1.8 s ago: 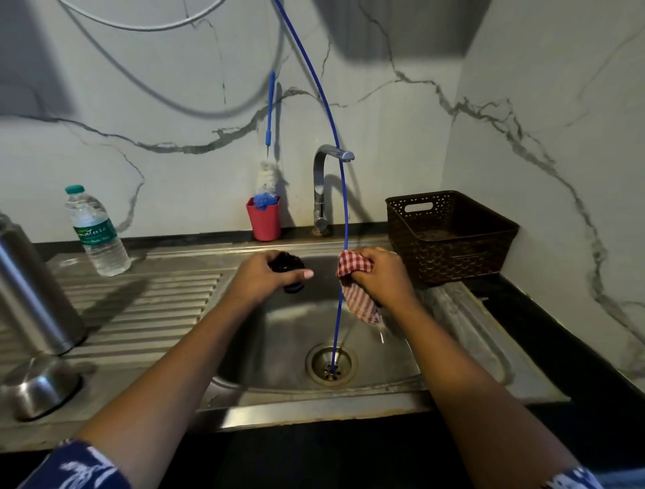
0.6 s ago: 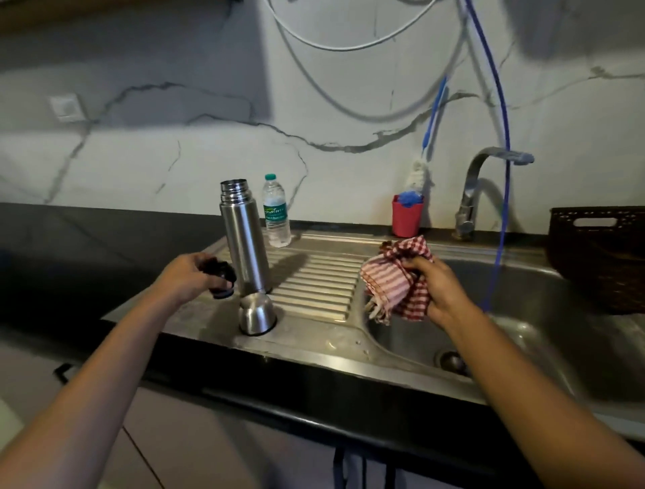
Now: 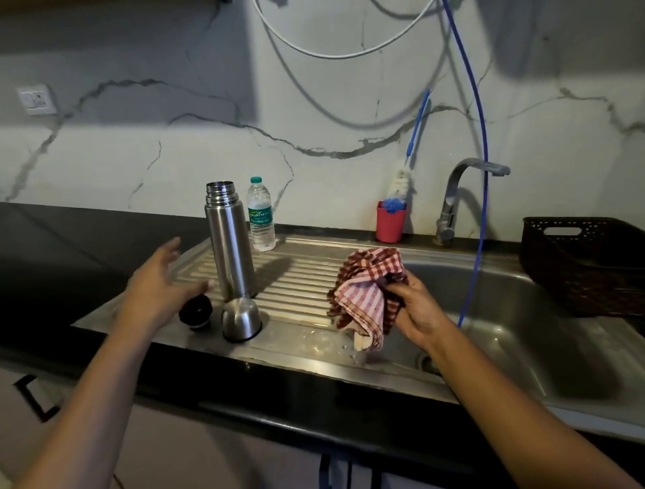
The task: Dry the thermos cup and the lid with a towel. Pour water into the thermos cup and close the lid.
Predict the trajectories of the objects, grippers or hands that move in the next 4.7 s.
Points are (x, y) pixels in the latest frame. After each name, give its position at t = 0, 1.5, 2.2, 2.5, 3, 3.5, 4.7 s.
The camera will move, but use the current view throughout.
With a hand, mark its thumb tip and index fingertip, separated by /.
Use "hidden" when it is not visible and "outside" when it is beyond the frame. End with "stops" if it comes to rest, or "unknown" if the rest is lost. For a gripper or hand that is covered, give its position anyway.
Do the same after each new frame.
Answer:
red and white checked towel: (367, 294) (518, 269) (615, 234) outside (601, 256) (626, 277) (626, 277)
brown plastic basket: (587, 264) (587, 264) (587, 264) (596, 280) (571, 266) (580, 270) hidden
left hand: (216, 285)/(183, 240) (462, 258)/(473, 255) (529, 215)/(524, 224) (594, 245)/(582, 251) (559, 266)/(564, 256) (586, 243)/(573, 248) (307, 280)/(291, 270)
right hand: (371, 282)/(370, 268) (534, 234)/(518, 208) (605, 243)/(598, 229) outside (599, 259)/(603, 266) outside/(636, 223) (285, 227)/(291, 214)

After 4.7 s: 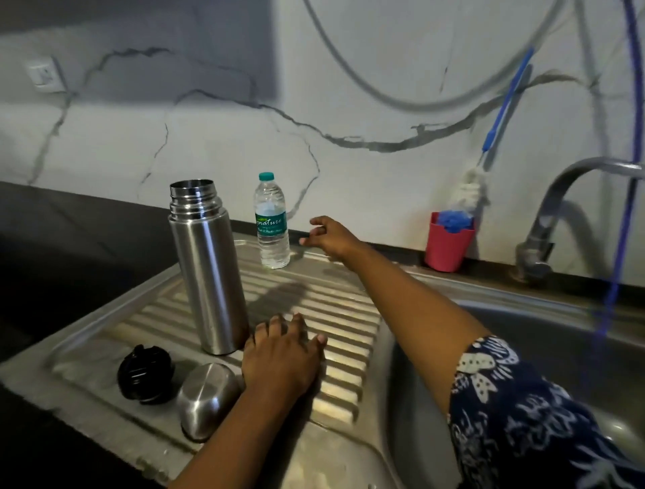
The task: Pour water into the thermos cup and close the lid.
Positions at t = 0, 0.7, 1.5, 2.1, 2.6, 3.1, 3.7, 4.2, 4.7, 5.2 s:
clear plastic water bottle with green label: (271, 224) (317, 232) (583, 359) (543, 352) (540, 354) (462, 285) (153, 329) (247, 366) (305, 328) (412, 328)
teal bottle cap: (266, 176) (319, 179) outside outside outside (616, 274) (293, 462) (295, 454) stops
stainless steel thermos flask: (210, 268) (210, 268) (210, 268) (210, 268) (210, 268) (210, 268) (210, 268) (210, 268) (210, 268) (231, 241)
left hand: (321, 329)/(301, 307) (319, 330)/(298, 308) (592, 430)/(562, 353) (567, 427)/(505, 327) (558, 424)/(523, 343) (505, 377)/(451, 284) (188, 423)/(181, 320) outside/(277, 349) (209, 248)/(151, 224) (268, 234)/(219, 191)
right hand: (299, 243)/(310, 224) (300, 243)/(318, 221) (564, 345)/(547, 318) (585, 244)/outside (636, 256)/(585, 240) (586, 278)/(568, 253) (301, 477)/(290, 413) (217, 309)/(242, 252) (256, 261)/(290, 212) (366, 247)/(401, 198)

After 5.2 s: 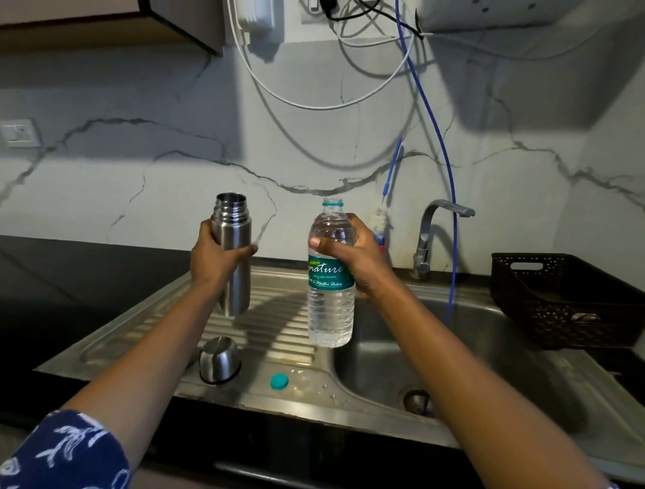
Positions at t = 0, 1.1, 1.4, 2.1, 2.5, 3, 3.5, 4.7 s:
clear plastic water bottle with green label: (332, 274) (470, 292) (482, 283) (487, 271) (486, 270) (482, 269) (481, 262) (477, 260)
stainless steel thermos flask: (232, 255) (403, 328) (402, 330) stops
left hand: (256, 249)/(223, 225) (428, 330)/(404, 293) (427, 330)/(401, 293) (426, 333)/(401, 298) (426, 332)/(398, 296) (426, 333)/(400, 297) (427, 335)/(403, 300) (427, 335)/(403, 301)
right hand: (311, 244)/(324, 223) (447, 304)/(435, 262) (453, 298)/(434, 257) (457, 292)/(430, 254) (459, 290)/(428, 256) (459, 292)/(425, 259) (462, 288)/(426, 255) (459, 287)/(422, 255)

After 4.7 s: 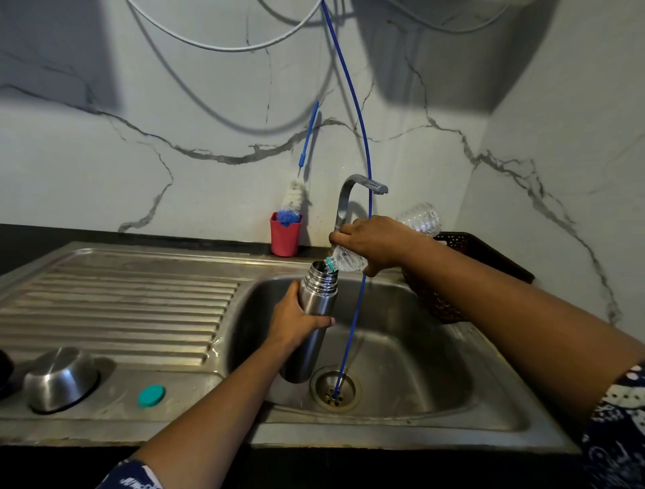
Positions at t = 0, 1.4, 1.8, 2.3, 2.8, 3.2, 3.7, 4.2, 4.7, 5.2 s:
clear plastic water bottle with green label: (386, 240) (384, 235) (382, 229) (371, 212) (351, 197) (350, 206) (365, 199) (357, 262) (259, 282) (226, 294)
stainless steel thermos flask: (311, 322) (311, 322) (310, 323) (309, 323) (309, 323) (309, 322) (309, 324) (265, 272) (105, 256) (87, 272)
left hand: (335, 321)/(312, 285) (335, 321)/(311, 283) (334, 322)/(311, 283) (335, 322)/(310, 284) (334, 320)/(309, 283) (334, 319)/(310, 285) (333, 321)/(310, 286) (289, 262)/(260, 235) (145, 240)/(103, 212) (125, 252)/(77, 232)
right hand: (368, 269)/(332, 235) (369, 265)/(330, 232) (366, 259)/(328, 227) (354, 243)/(319, 227) (354, 234)/(317, 227) (351, 236)/(319, 234) (357, 234)/(326, 220) (332, 240)/(355, 211) (232, 259)/(260, 232) (205, 267)/(230, 241)

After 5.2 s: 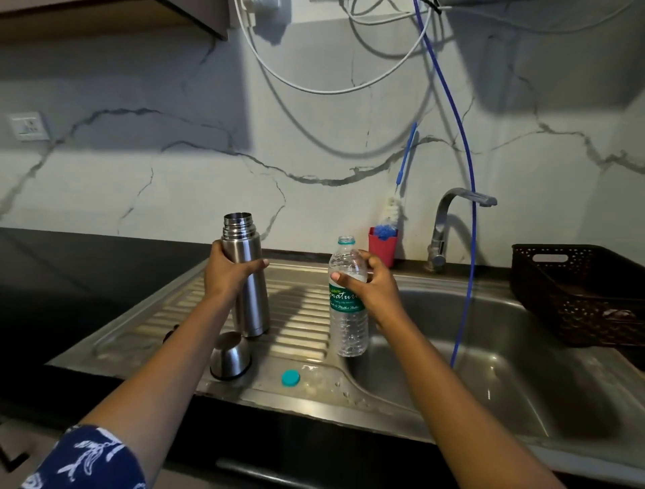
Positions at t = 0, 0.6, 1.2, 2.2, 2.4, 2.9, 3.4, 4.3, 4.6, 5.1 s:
clear plastic water bottle with green label: (349, 297) (346, 298) (255, 307) (250, 334) (255, 334) (282, 322) (285, 303) (278, 240) (271, 244) (269, 243)
teal bottle cap: (290, 378) (290, 378) (290, 378) (324, 254) (326, 261) (326, 244) (327, 226) (292, 203) (279, 209) (275, 209)
left hand: (268, 261)/(236, 245) (317, 320)/(291, 272) (267, 334)/(247, 295) (261, 361)/(257, 309) (260, 360)/(258, 308) (282, 360)/(268, 306) (310, 336)/(280, 296) (199, 314)/(198, 299) (202, 315)/(202, 300) (201, 316)/(200, 303)
right hand: (333, 274)/(350, 253) (353, 263)/(360, 251) (297, 365)/(291, 349) (332, 264)/(322, 242) (334, 268)/(320, 246) (333, 243)/(342, 267) (297, 291)/(302, 276) (281, 249)/(299, 237) (273, 270)/(290, 249) (273, 270)/(298, 243)

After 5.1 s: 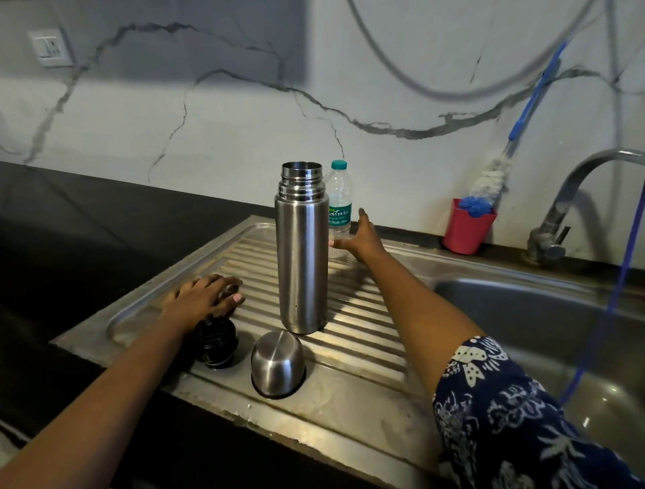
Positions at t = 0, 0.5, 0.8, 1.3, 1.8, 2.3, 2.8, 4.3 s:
clear plastic water bottle with green label: (339, 212) (327, 311) (327, 311) (327, 311) (335, 259) (338, 213) (342, 211) (339, 217)
teal bottle cap: (339, 164) (332, 179) hidden hidden hidden (324, 168) (343, 163) (338, 163)
left hand: (239, 295)/(238, 278) (189, 298)/(191, 283) (169, 327)/(167, 308) (184, 328)/(193, 303) (205, 291)/(207, 273) (216, 297)/(214, 281) (216, 298)/(215, 283) (177, 313)/(174, 293)
right hand: (327, 244)/(359, 212) (293, 294)/(285, 275) (204, 378)/(205, 313) (220, 324)/(225, 302) (340, 268)/(315, 228) (327, 216)/(337, 198) (335, 241)/(349, 214) (271, 309)/(258, 283)

